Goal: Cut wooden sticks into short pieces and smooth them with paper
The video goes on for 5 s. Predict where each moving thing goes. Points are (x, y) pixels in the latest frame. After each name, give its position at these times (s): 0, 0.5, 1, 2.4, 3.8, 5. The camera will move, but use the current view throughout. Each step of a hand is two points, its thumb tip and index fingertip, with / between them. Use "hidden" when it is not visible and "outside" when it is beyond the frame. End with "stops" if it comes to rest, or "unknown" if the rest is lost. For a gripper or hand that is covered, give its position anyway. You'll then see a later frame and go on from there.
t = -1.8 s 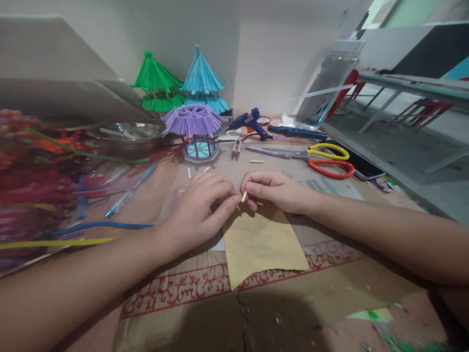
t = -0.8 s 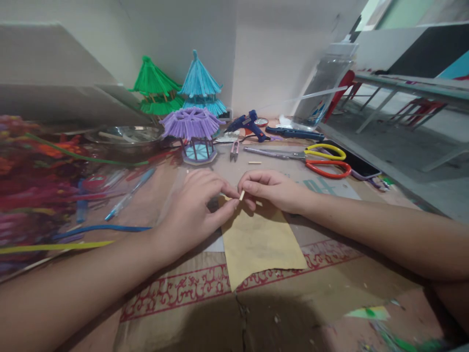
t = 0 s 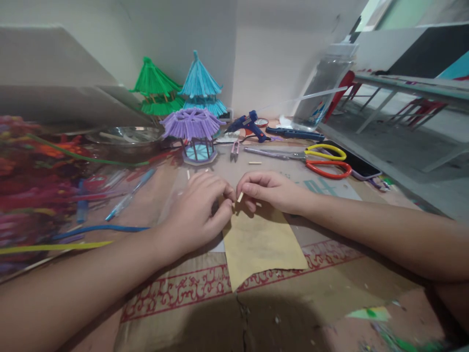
yellow sandpaper sheet: (260, 240) (260, 240) (258, 233) (261, 223) stops
short wooden stick piece: (240, 197) (240, 197) (240, 195) (242, 191) (252, 165) (253, 166)
left hand: (228, 200)/(230, 206) (237, 195)/(231, 213) (234, 198)/(238, 212) (236, 202)/(236, 211) (210, 186)/(202, 191) (241, 226)/(237, 208)
right hand: (238, 187)/(240, 199) (236, 189)/(237, 199) (237, 188)/(239, 197) (241, 186)/(240, 193) (261, 156)/(259, 160) (252, 174)/(251, 166)

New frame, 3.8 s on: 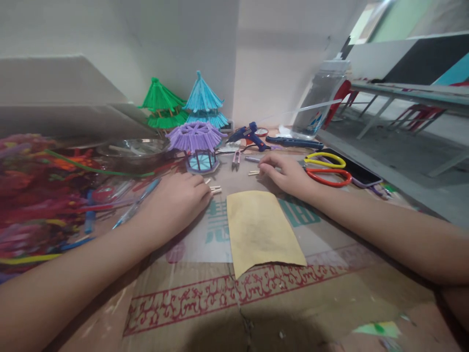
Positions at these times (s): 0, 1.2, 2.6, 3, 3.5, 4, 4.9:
short wooden stick piece: hidden hidden (241, 205) (241, 210) (241, 213) (244, 205) (240, 221)
left hand: (212, 196)/(205, 200) (243, 236)/(239, 217) (245, 240)/(240, 222) (240, 220)/(237, 218) (241, 219)/(235, 221) (240, 226)/(235, 212) (240, 225)/(235, 208)
right hand: (261, 166)/(260, 169) (253, 184)/(252, 177) (246, 201)/(242, 205) (245, 206)/(242, 210) (241, 211)/(238, 212) (245, 199)/(243, 206) (240, 211)/(240, 216)

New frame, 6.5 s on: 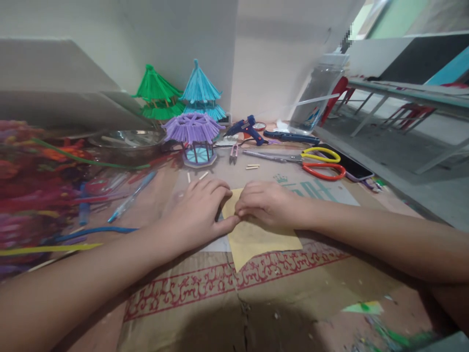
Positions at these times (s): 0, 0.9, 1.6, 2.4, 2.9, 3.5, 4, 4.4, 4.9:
left hand: (235, 216)/(230, 199) (237, 202)/(234, 202) (233, 200)/(235, 208) (232, 200)/(232, 204) (227, 204)/(227, 208) (230, 204)/(228, 207) (226, 201)/(227, 206) (236, 204)/(228, 204) (238, 204)/(230, 204)
right hand: (238, 202)/(238, 208) (240, 193)/(242, 191) (237, 198)/(240, 195) (238, 199)/(242, 195) (237, 203)/(241, 197) (236, 201)/(242, 197) (237, 199)/(241, 196) (239, 201)/(243, 195) (234, 197)/(237, 198)

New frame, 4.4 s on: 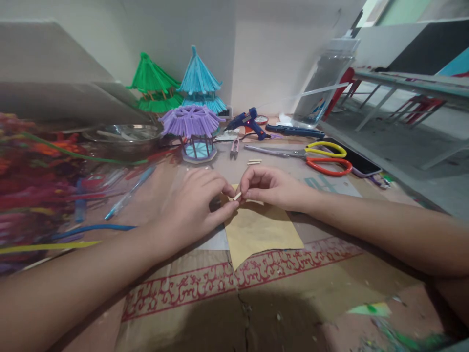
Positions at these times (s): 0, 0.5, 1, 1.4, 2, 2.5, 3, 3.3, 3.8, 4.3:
left hand: (237, 202)/(229, 201) (239, 202)/(231, 202) (238, 203)/(235, 204) (236, 200)/(235, 204) (238, 216)/(235, 197) (239, 216)/(236, 196) (238, 215)/(235, 193) (239, 216)/(235, 193) (236, 199)/(234, 203) (242, 204)/(235, 203)
right hand: (240, 199)/(245, 193) (235, 195)/(239, 195) (236, 197)/(240, 197) (236, 194)/(240, 195) (246, 191)/(245, 196) (240, 200)/(239, 208) (241, 196)/(240, 202) (244, 185)/(243, 191) (238, 190)/(242, 190) (238, 195)/(241, 192)

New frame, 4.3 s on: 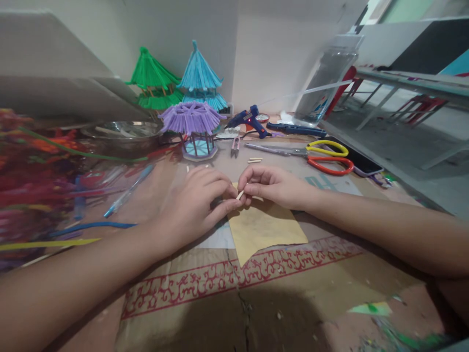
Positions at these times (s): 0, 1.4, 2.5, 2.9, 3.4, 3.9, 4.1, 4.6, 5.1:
left hand: (243, 202)/(235, 202) (236, 199)/(236, 202) (221, 195)/(222, 205) (235, 198)/(232, 197) (238, 197)/(235, 200) (240, 209)/(234, 197) (239, 210)/(234, 195) (239, 215)/(234, 195) (239, 214)/(233, 194)
right hand: (239, 193)/(242, 190) (238, 192)/(242, 192) (240, 193)/(245, 194) (246, 188)/(247, 189) (241, 191)/(242, 192) (240, 188)/(240, 189) (243, 186)/(240, 189) (242, 192)/(243, 198) (240, 195)/(241, 200)

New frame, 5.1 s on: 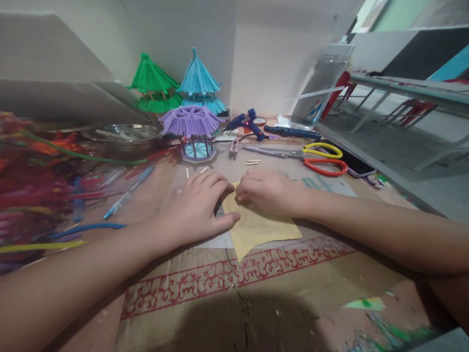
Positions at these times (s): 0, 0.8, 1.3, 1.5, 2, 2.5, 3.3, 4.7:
left hand: (237, 216)/(232, 196) (237, 212)/(233, 196) (234, 197)/(234, 199) (236, 198)/(234, 199) (236, 200)/(233, 204) (238, 216)/(234, 194) (238, 214)/(235, 193) (234, 213)/(240, 200)
right hand: (239, 197)/(240, 202) (238, 182)/(239, 185) (239, 185)/(240, 189) (239, 186)/(239, 190) (236, 194)/(239, 193) (243, 182)/(242, 186) (238, 210)/(238, 218) (243, 196)/(245, 202)

